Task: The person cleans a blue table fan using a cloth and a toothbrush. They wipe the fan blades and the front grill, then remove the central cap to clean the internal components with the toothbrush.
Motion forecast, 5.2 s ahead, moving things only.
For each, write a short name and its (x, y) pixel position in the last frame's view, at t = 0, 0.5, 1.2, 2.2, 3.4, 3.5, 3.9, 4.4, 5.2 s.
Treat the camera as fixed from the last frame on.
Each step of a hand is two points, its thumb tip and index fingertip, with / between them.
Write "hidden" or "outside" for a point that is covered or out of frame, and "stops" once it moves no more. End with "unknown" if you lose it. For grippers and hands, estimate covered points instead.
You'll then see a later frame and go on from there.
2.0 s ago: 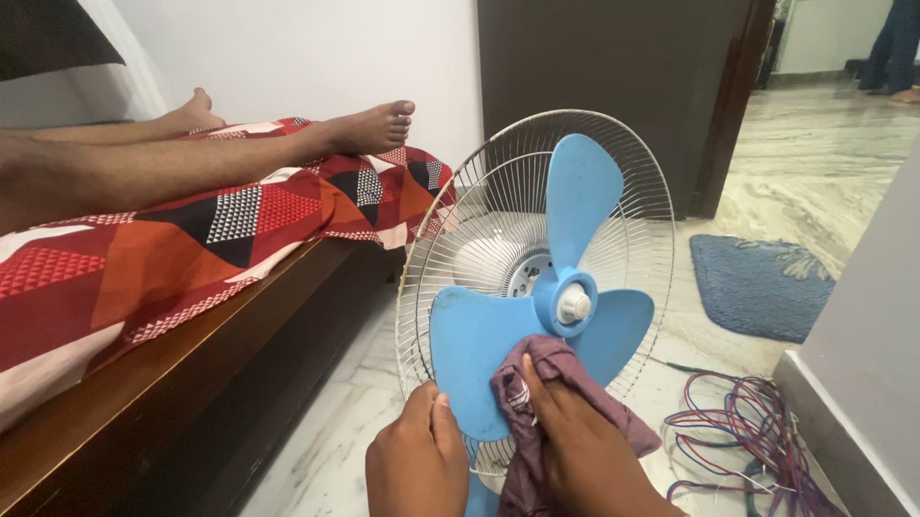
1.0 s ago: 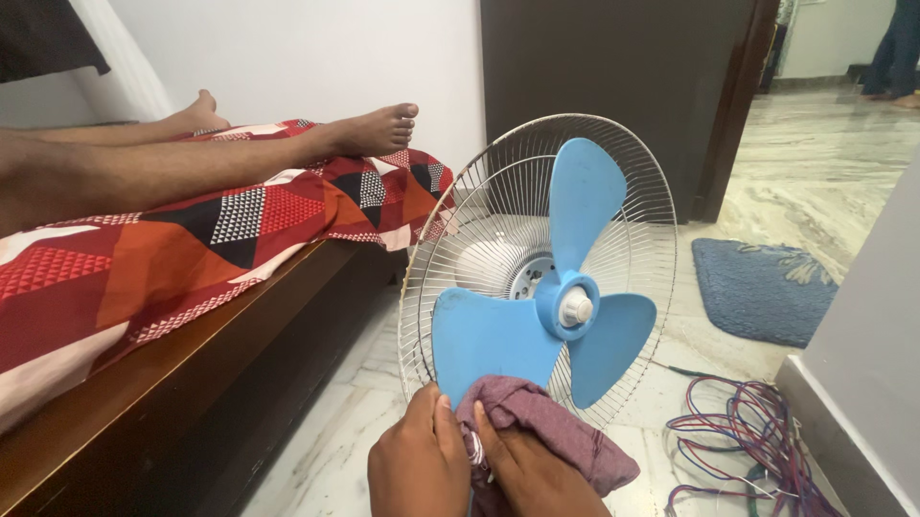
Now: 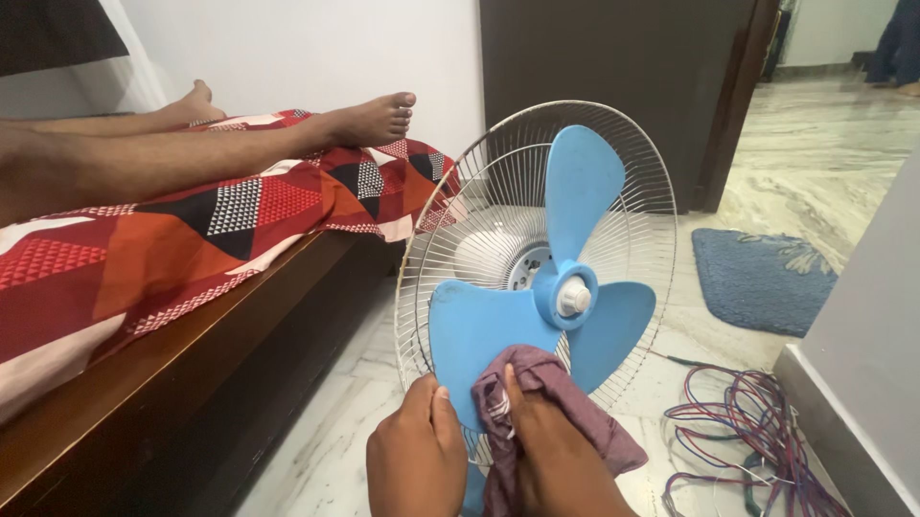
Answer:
purple cloth: hidden hidden (530, 379) (539, 345) (534, 363) (525, 359) (571, 358) (567, 389) (566, 393)
left hand: (440, 394)/(439, 384) (440, 393)/(437, 379) (441, 398)/(441, 388) (457, 395)/(458, 372) (444, 385)/(445, 365) (445, 387)/(454, 380) (449, 381)/(456, 364) (451, 375)/(437, 337) (446, 375)/(430, 341)

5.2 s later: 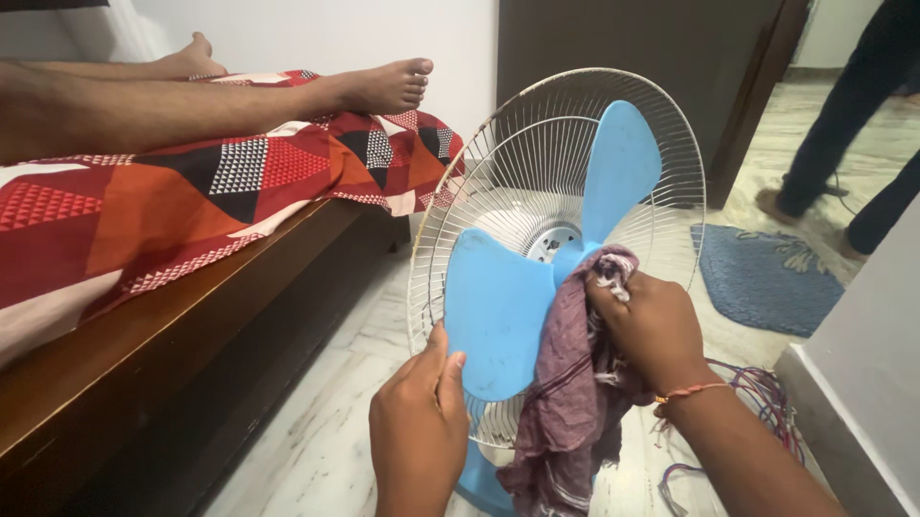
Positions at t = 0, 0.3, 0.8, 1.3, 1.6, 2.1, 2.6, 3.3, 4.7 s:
purple cloth: (572, 376) (578, 374) (577, 376) (606, 390) (584, 350) (574, 351) (564, 363) (580, 370) (590, 445)
left hand: (458, 352)/(442, 316) (462, 353)/(446, 321) (469, 359)/(427, 344) (451, 345)/(369, 296) (458, 347)/(401, 334) (470, 353)/(400, 335) (462, 342)/(453, 337) (467, 346)/(454, 348) (453, 340)/(446, 334)
right hand: (600, 295)/(600, 288) (591, 284)/(612, 302) (586, 283)/(610, 294) (604, 308)/(596, 275) (595, 302)/(595, 277) (582, 293)/(604, 290) (586, 305)/(606, 299) (576, 296)/(608, 297) (592, 302)/(629, 278)

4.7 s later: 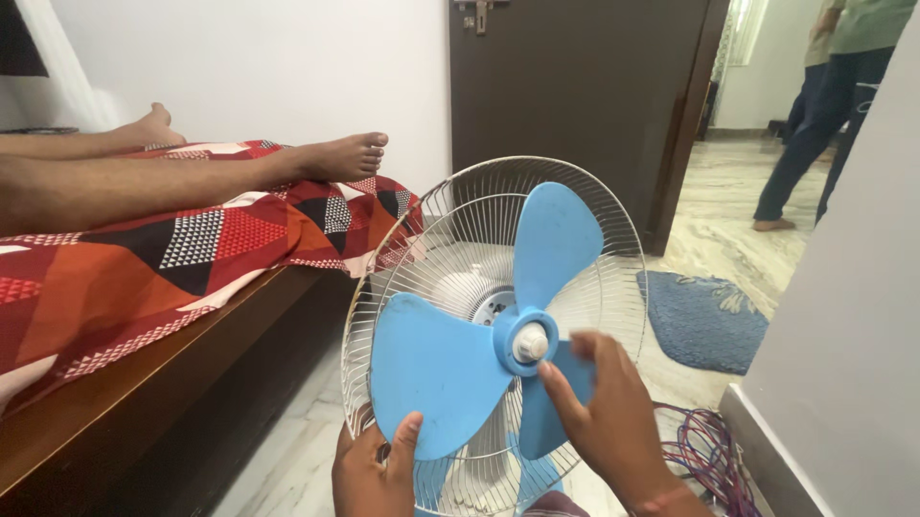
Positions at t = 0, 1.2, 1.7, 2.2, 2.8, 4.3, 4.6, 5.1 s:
left hand: (413, 413)/(407, 405) (403, 403)/(408, 401) (408, 404)/(409, 403) (404, 410)/(407, 405) (413, 418)/(412, 411) (393, 415)/(387, 425) (393, 416)/(388, 423) (402, 416)/(397, 431)
right hand: (542, 368)/(575, 342) (516, 344)/(565, 324) (523, 342)/(551, 353) (523, 363)/(553, 345) (522, 350)/(555, 353) (542, 375)/(545, 338) (540, 374)/(546, 345) (532, 366)/(557, 365)

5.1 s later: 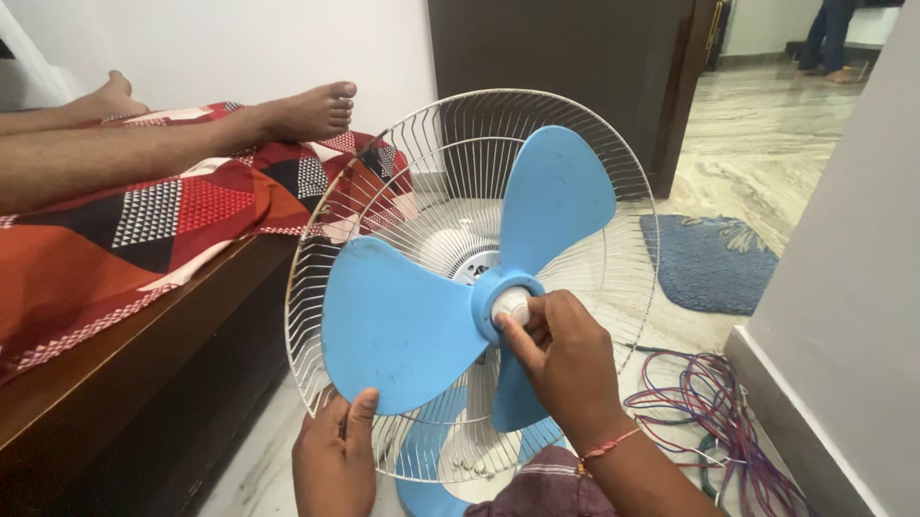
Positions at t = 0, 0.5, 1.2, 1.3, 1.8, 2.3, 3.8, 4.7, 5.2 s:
left hand: (368, 382)/(369, 396) (370, 390)/(363, 386) (362, 378)/(365, 375) (364, 377)/(363, 376) (366, 379)/(365, 378) (368, 379)/(367, 393) (368, 396)/(361, 380) (361, 378)/(363, 380) (360, 380)/(366, 390)
right hand: (500, 323)/(527, 320) (513, 333)/(523, 296) (515, 328)/(516, 289) (510, 328)/(524, 296) (506, 334)/(517, 286) (511, 339)/(515, 291) (517, 359)/(522, 300) (507, 336)/(520, 293) (504, 341)/(521, 289)

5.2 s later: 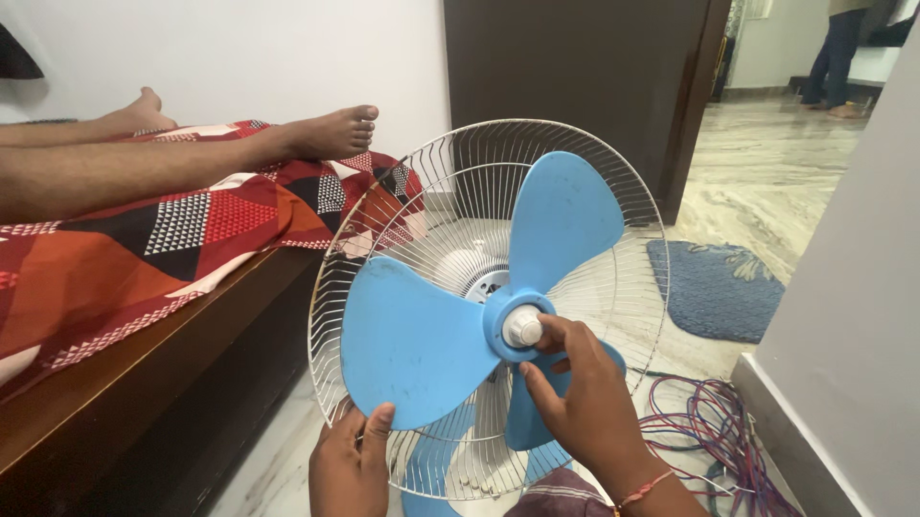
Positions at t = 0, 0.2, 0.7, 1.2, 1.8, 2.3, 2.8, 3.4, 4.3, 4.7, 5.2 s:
right hand: (524, 367)/(541, 317) (523, 370)/(537, 310) (522, 373)/(538, 308) (523, 371)/(542, 316) (522, 377)/(552, 299) (522, 378)/(555, 294) (522, 378)/(555, 294) (521, 375)/(541, 303) (524, 368)/(554, 328) (519, 371)/(549, 328) (516, 374)/(542, 305)

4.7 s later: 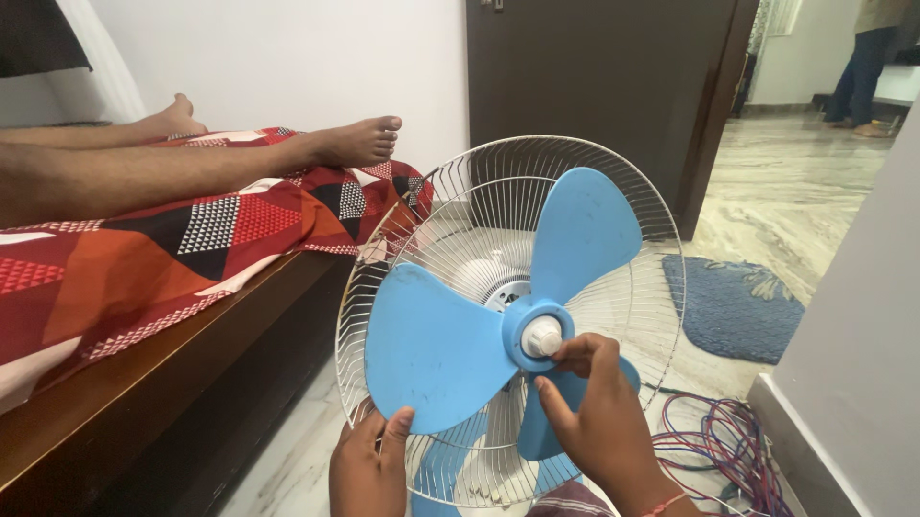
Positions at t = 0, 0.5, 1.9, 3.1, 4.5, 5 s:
left hand: (406, 401)/(404, 405) (405, 403)/(404, 418) (409, 400)/(403, 412) (407, 406)/(404, 426) (409, 400)/(404, 418) (408, 399)/(402, 410)
right hand: (537, 383)/(569, 342) (535, 387)/(563, 318) (539, 388)/(572, 326) (546, 384)/(575, 330) (544, 383)/(574, 326) (542, 386)/(568, 340)

